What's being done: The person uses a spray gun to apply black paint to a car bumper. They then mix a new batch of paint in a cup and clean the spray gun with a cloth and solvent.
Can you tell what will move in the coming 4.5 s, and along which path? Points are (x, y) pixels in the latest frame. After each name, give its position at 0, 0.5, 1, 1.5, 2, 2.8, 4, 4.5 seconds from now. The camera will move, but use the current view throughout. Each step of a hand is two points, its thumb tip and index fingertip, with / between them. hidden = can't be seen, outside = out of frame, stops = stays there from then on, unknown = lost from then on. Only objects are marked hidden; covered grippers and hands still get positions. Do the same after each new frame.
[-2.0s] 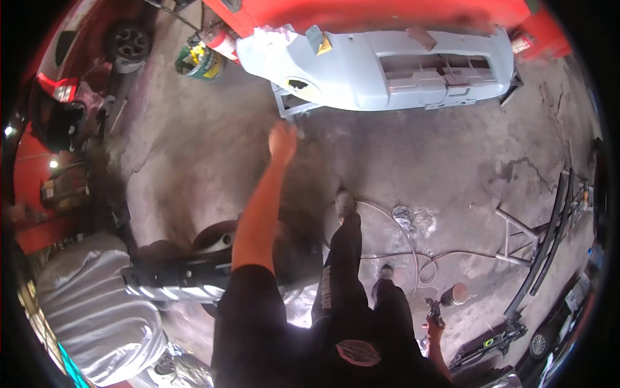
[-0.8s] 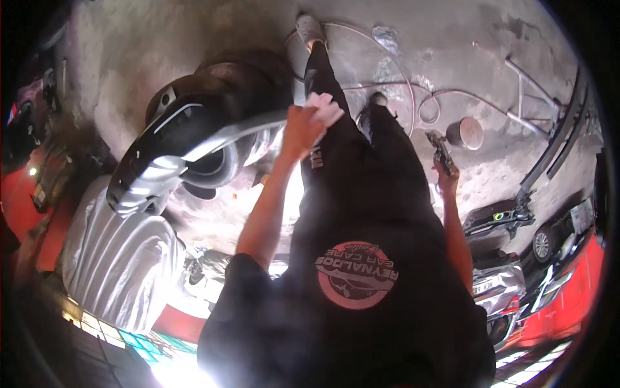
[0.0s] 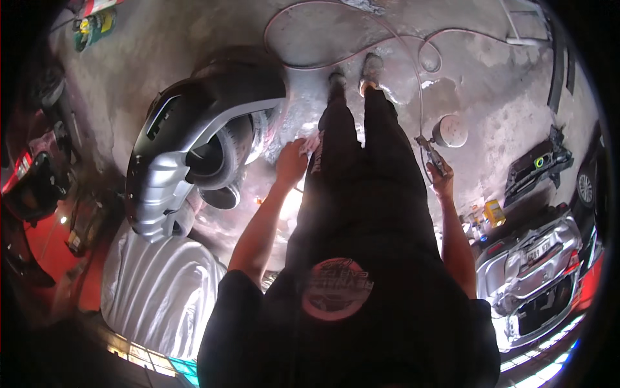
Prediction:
metal spray gun with paint cup: (433, 156) (412, 184) (412, 178) (414, 176) (417, 175) (412, 180) (427, 237) (451, 240)
white wiping cloth: (311, 145) (283, 94) (292, 103) (276, 112) (291, 108) (332, 115) (461, 274) (478, 274)
round white paint cup lid: (453, 130) (434, 173) (442, 167) (442, 165) (445, 163) (433, 167) hidden hidden
long air hose: (412, 58) (403, 59) (406, 67) (407, 69) (407, 68) (374, 50) (531, 164) hidden
left hand: (302, 154)/(303, 140) (289, 111)/(287, 97) (294, 129)/(292, 111) (277, 135)/(274, 121) (290, 132)/(288, 119) (315, 124)/(316, 114) (442, 258)/(454, 264) (466, 253)/(465, 266)
right hand: (428, 166)/(431, 153) (408, 195)/(413, 183) (409, 187)/(411, 179) (412, 186)/(415, 175) (414, 185)/(416, 177) (405, 187)/(410, 176) (425, 236)/(429, 235) (449, 240)/(452, 241)

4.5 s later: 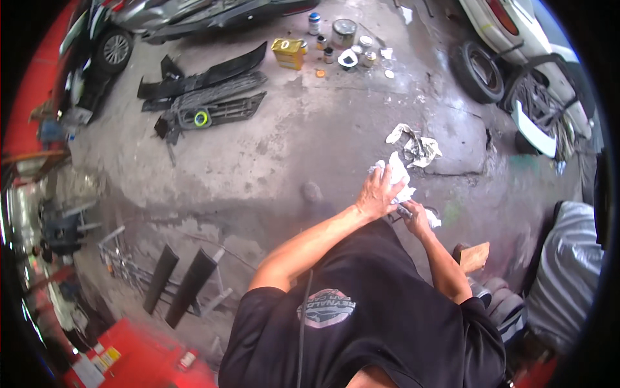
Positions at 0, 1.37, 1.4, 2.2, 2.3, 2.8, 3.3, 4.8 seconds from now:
metal spray gun with paint cup: (401, 209) (358, 92) (358, 92) (356, 101) (354, 99) (350, 97) (350, 101) (351, 96)
white wiping cloth: (396, 178) (370, 65) (371, 66) (370, 76) (372, 73) (366, 74) stops
long air hose: hidden (389, 120) (389, 120) (381, 133) (379, 126) (379, 129) (379, 136) (373, 128)
left hand: (395, 204)/(406, 179) (363, 72)/(374, 64) (364, 71)/(375, 63) (364, 82)/(375, 74) (364, 81)/(374, 72) (361, 81)/(370, 75) (362, 85)/(368, 77) (363, 80)/(371, 71)
right hand: (404, 214)/(400, 205) (359, 101)/(361, 91) (357, 97)/(358, 88) (352, 102)/(357, 98) (350, 97)/(355, 92) stops

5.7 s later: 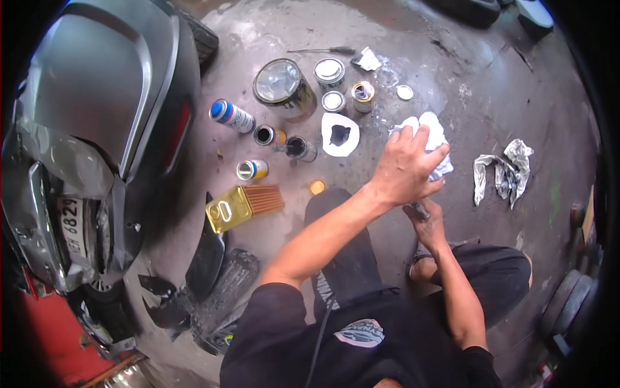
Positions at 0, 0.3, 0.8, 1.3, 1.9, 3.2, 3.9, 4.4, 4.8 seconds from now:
metal spray gun with paint cup: (418, 209) (419, 210) (409, 207) (392, 195) (403, 197) (416, 193) (427, 191) (426, 204) (414, 201)
white wiping cloth: (429, 141) (431, 137) (425, 145) (412, 152) (423, 143) (392, 140) (405, 158) (403, 155) (393, 140)
round white paint cup lid: hidden hidden hidden hidden hidden (432, 131) (448, 142) (437, 144) (418, 140)
left hand: (435, 181)/(442, 150) (439, 178)/(444, 145) (429, 178)/(435, 144) (414, 163)/(418, 137) (426, 162)/(429, 134) (395, 130)/(400, 136) (411, 159)/(403, 163) (403, 143)/(420, 147) (383, 141)/(397, 140)
right hand: (405, 215)/(406, 199) (405, 211)/(405, 191) (401, 212)/(399, 190) (394, 209)/(394, 188) (394, 211)/(395, 187) (413, 214)/(410, 199) (420, 204)/(422, 189) (420, 220)/(420, 208) (416, 220)/(417, 214)

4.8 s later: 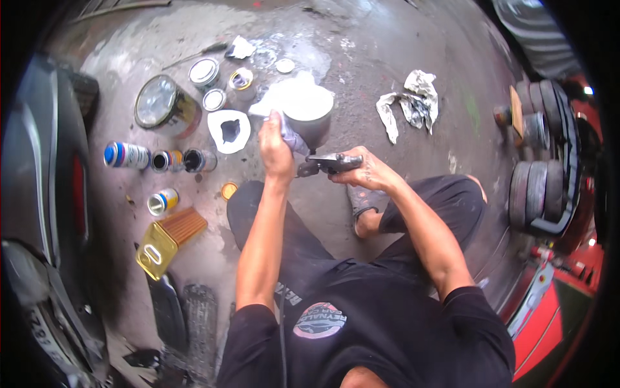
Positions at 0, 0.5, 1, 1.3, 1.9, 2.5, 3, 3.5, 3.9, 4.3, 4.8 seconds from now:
metal spray gun with paint cup: (327, 162) (327, 180) (333, 145) (320, 142) (328, 146) stops
white wiping cloth: (283, 112) (302, 131) (277, 115) (295, 135) (307, 138) stops
round white paint cup lid: (309, 102) (316, 94) (323, 86) (315, 89) (335, 99) stops
left hand: (272, 115)/(288, 110) (296, 172)/(306, 157) (266, 94)/(276, 92) (288, 124)/(294, 124) (307, 130)/(302, 137) stops
right hand: (337, 179)/(335, 173) (328, 189)/(324, 180) (338, 163)/(330, 139) (320, 157)/(318, 138) (323, 159)/(326, 153) (325, 161)/(327, 154) (325, 161)/(330, 159) (324, 161)/(329, 159) stops

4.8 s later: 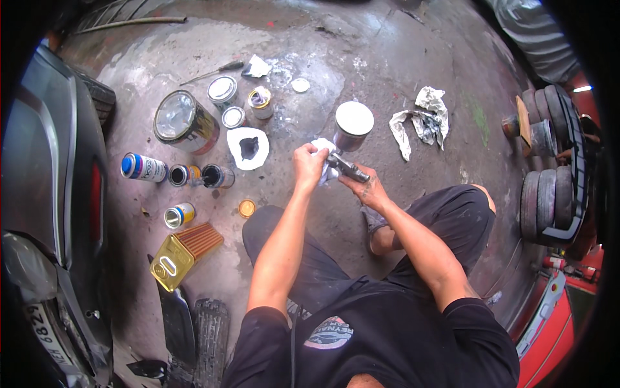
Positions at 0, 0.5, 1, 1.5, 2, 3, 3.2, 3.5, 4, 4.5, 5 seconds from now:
metal spray gun with paint cup: (346, 167) (347, 167) (347, 167) (346, 167) (350, 164) (348, 165) (348, 164) (347, 156) (328, 167) (368, 162) (371, 169)
white wiping cloth: (325, 157) (326, 157) (325, 158) (324, 158) (327, 156) (324, 156) (325, 156) (308, 145) (284, 147) (336, 123) (321, 127)
round white paint cup lid: (355, 117) (355, 118) (356, 118) (355, 118) (359, 114) (356, 114) (356, 114) (353, 106) (321, 126) (373, 95) (377, 96)
left hand: (326, 150)/(319, 153) (327, 151)/(319, 153) (327, 151)/(319, 153) (326, 152)/(319, 153) (328, 151)/(320, 151) (326, 151)/(318, 151) (327, 151)/(319, 151) (312, 142)/(302, 143) (280, 142)/(272, 147) (331, 123)/(337, 116) (302, 126)/(325, 123)
right hand: (342, 179)/(344, 173) (342, 180)/(344, 172) (342, 180)/(344, 172) (342, 180)/(343, 171) (344, 181)/(345, 174) (340, 178)/(347, 178) (341, 177)/(347, 178) (344, 172)/(344, 165) (327, 179)/(328, 168) (374, 177)/(373, 174) (385, 183)/(376, 175)

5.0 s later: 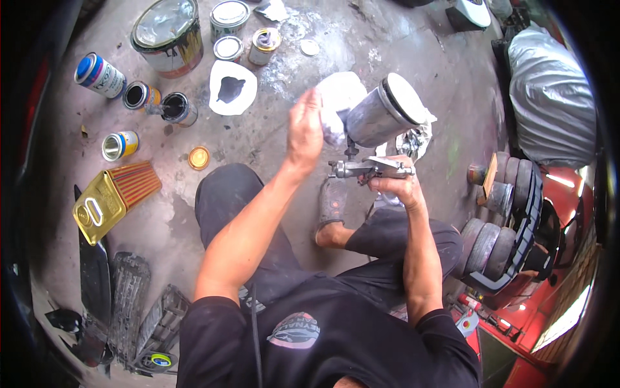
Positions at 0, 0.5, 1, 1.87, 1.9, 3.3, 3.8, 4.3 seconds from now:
metal spray gun with paint cup: (368, 167) (339, 179) (316, 164) (310, 158) stops
white wiping cloth: (337, 100) (340, 92) (311, 83) (272, 112) (273, 112) (299, 121) (310, 122) (318, 106)
round white paint cup lid: (405, 98) (352, 117) (315, 112) (276, 126) (276, 126) (276, 124) (282, 108) (299, 114)
left hand: (318, 89)/(343, 97) (324, 96)/(337, 94) (297, 83)/(305, 82) (270, 104)/(264, 100) (271, 104)/(263, 99) (276, 140)/(276, 106) (291, 122)/(280, 89) (311, 125)/(309, 95)
right hand: (375, 186)/(365, 172) (344, 196)/(336, 176) (323, 179)/(316, 161) (304, 123)/(299, 92) (298, 113)/(296, 81) (303, 116)/(298, 117) (319, 121)/(318, 115) (318, 105)/(319, 105)

